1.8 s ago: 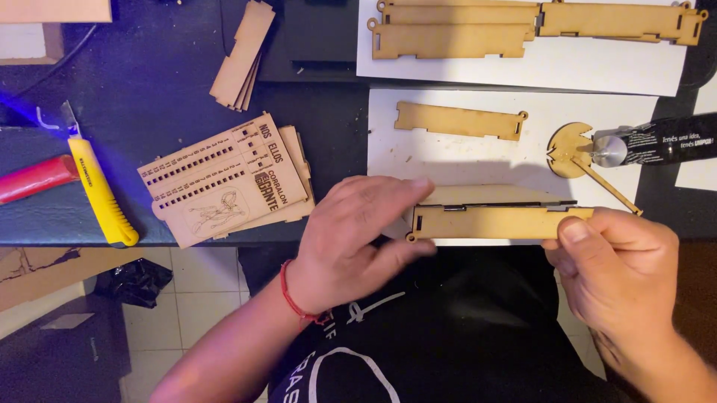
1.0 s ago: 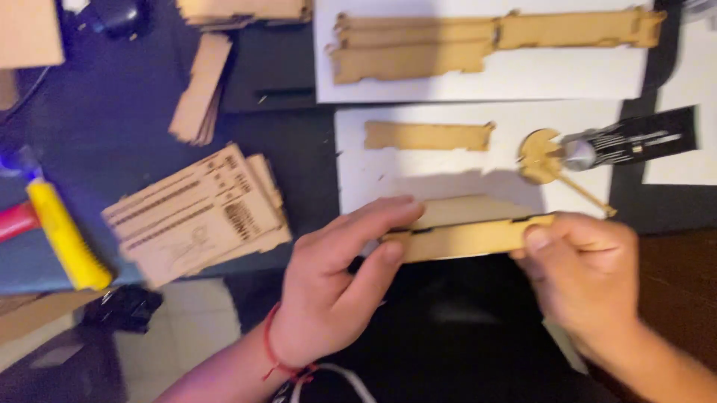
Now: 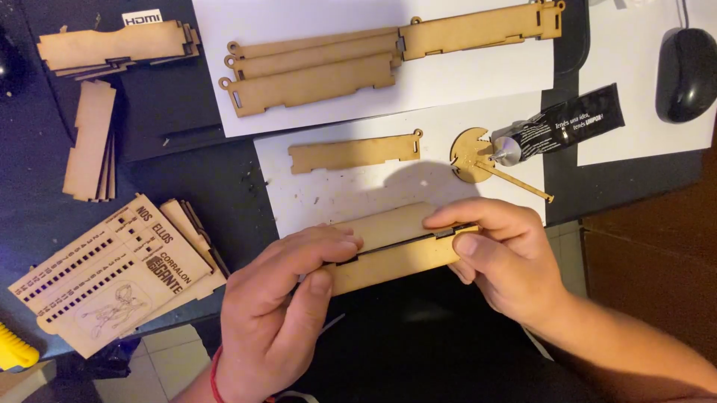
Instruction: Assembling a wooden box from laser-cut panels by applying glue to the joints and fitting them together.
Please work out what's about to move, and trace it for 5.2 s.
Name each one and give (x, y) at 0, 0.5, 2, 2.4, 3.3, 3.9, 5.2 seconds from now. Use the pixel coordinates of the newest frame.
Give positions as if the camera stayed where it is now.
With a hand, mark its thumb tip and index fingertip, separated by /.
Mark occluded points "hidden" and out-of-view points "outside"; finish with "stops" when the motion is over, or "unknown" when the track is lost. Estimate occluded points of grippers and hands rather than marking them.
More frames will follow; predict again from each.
partly assembled wooden box: (398, 250) (393, 248) (368, 257) (374, 257) (371, 256) (365, 258) (363, 245)
left hand: (320, 271)/(349, 250) (320, 265)/(343, 230) (304, 277)/(320, 249) (353, 330)/(320, 243) (341, 313)/(319, 247) (327, 288)/(313, 258) (303, 250)/(333, 244)
right hand: (456, 242)/(429, 222) (453, 243)/(433, 226) (378, 254)/(370, 229) (381, 251)/(370, 227) (389, 252)/(379, 224) (385, 254)/(379, 229) (365, 244)/(386, 236)

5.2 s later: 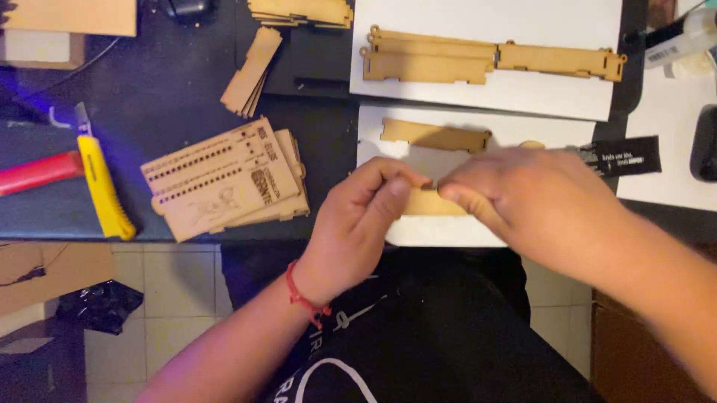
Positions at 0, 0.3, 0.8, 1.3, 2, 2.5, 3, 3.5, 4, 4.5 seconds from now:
partly assembled wooden box: (439, 201) (439, 190) (441, 206) (436, 199) (440, 200) (490, 243) stops
left hand: (404, 180)/(423, 187) (379, 215)/(393, 163) (428, 230)/(418, 207) (434, 221)/(427, 170) (442, 232)/(434, 173) (431, 294)/(427, 300) outside outside outside (469, 283)/(502, 255)
right hand: (444, 198)/(452, 207) (447, 186)/(459, 191) (451, 231)/(456, 202) (464, 213)/(451, 198) (460, 210)/(452, 199) (490, 270)/(503, 233) outside outside outside/(456, 357) (544, 262)/(565, 222)

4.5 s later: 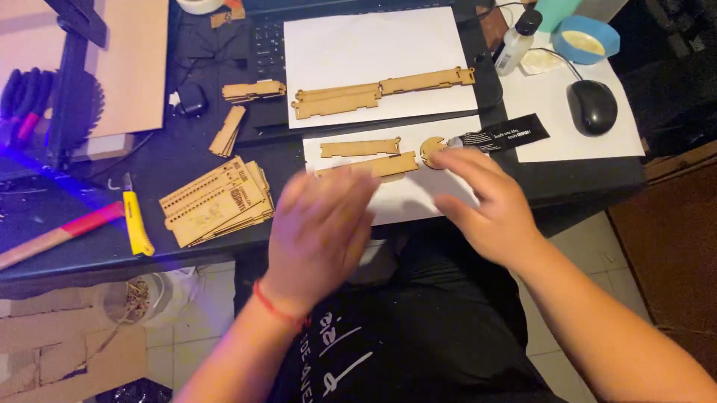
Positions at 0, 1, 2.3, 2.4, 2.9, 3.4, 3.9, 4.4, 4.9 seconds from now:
partly assembled wooden box: (379, 170) (369, 170) (361, 170) (366, 174) (369, 177) (360, 159) (301, 125) (340, 154) (369, 182)
left hand: (370, 214)/(376, 180) (360, 184)/(343, 158) (363, 184)/(338, 163) (364, 185)/(340, 162) (362, 184)/(348, 153) (342, 166)/(340, 136) (251, 136)/(255, 111) (291, 188)/(298, 157) (324, 194)/(327, 170)
right hand: (435, 198)/(434, 163) (411, 167)/(402, 151) (376, 199)/(362, 124) (401, 186)/(392, 110) (495, 173)/(479, 170) (429, 213)/(428, 238) (393, 232)/(401, 240) (399, 227)/(394, 221) (410, 237)/(416, 276)

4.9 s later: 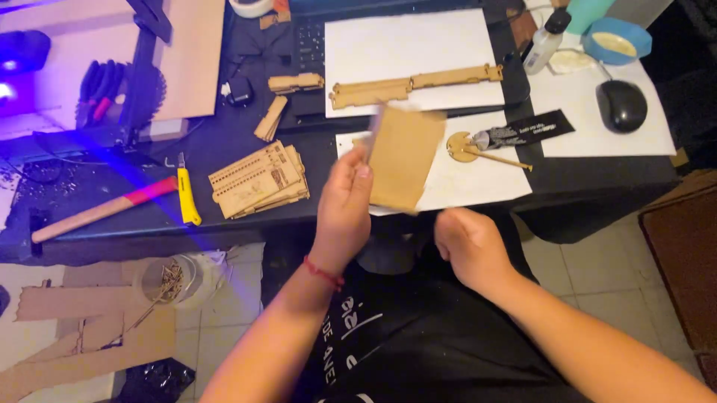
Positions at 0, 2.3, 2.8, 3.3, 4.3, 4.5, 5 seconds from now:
partly assembled wooden box: (401, 157) (384, 172) (384, 172) (384, 172) (386, 176) (396, 189) (416, 207)
right hand: (436, 214)/(440, 251) (197, 353)/(195, 362) (209, 338)/(182, 329) (283, 362)/(253, 370) (407, 234)/(391, 225) (407, 224)/(385, 231) (403, 233)/(399, 258)

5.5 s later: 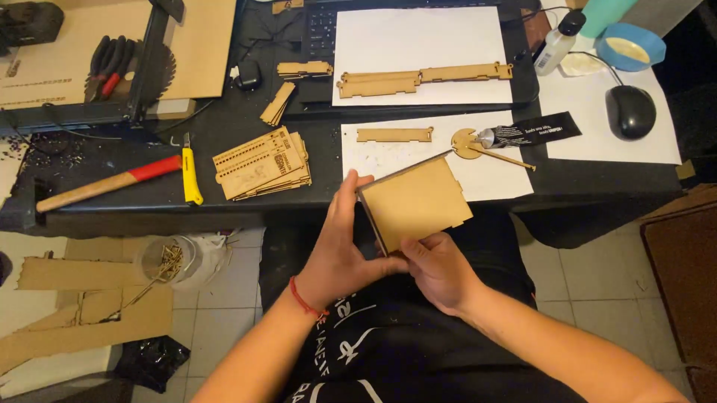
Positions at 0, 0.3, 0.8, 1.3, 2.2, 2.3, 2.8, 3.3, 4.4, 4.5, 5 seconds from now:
partly assembled wooden box: (414, 204) (414, 172) (425, 188) (440, 194) (448, 204) (444, 198) (408, 193) (398, 166) stops
left hand: (407, 263)/(353, 170) (401, 231)/(330, 136) (378, 231)/(337, 131) (389, 256)/(340, 135) (411, 267)/(357, 135) (410, 262)/(348, 131) (372, 180)/(364, 160) (344, 152)/(357, 148) (327, 232)/(331, 224) (320, 248)/(322, 241) (322, 256)/(315, 259)
right hand: (400, 231)/(391, 252) (409, 235)/(394, 224) (487, 219)/(499, 151) (498, 227)/(471, 144) (515, 245)/(490, 154) (511, 234)/(484, 151) (459, 181)/(466, 172) (431, 162)/(431, 157) (430, 172)/(436, 145) (444, 176)/(453, 148) (472, 142)/(458, 129)

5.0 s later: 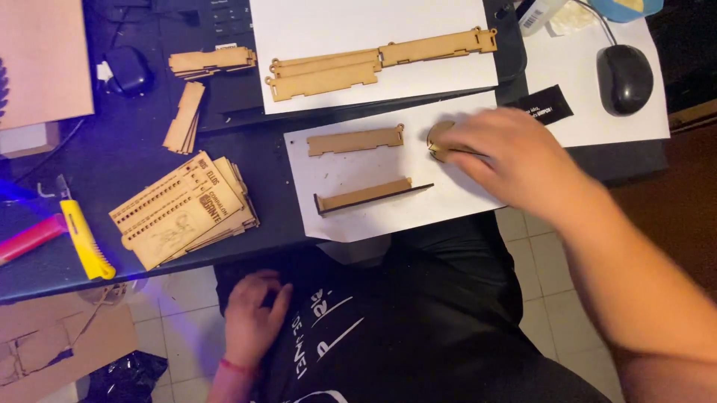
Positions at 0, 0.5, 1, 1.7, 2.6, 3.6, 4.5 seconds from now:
partly assembled wooden box: (370, 197) (370, 197) (370, 197) (370, 197) (413, 242) (361, 166) (356, 168)
narrow wooden side panel with ring tab: (355, 141) (355, 141) (355, 141) (352, 119) hidden (453, 250) (467, 263)
left hand: (288, 287)/(282, 293) (265, 306)/(270, 298) (301, 146)/(308, 137) (317, 136)/(314, 120) (383, 249)/(378, 246) (336, 170)/(337, 168) (443, 273)/(479, 255)
right hand: (456, 157)/(436, 138) (514, 137)/(510, 124) (489, 157)/(490, 152) (520, 175)/(521, 174) (486, 270)/(493, 253) (467, 218)/(451, 187) (467, 324)/(479, 299)

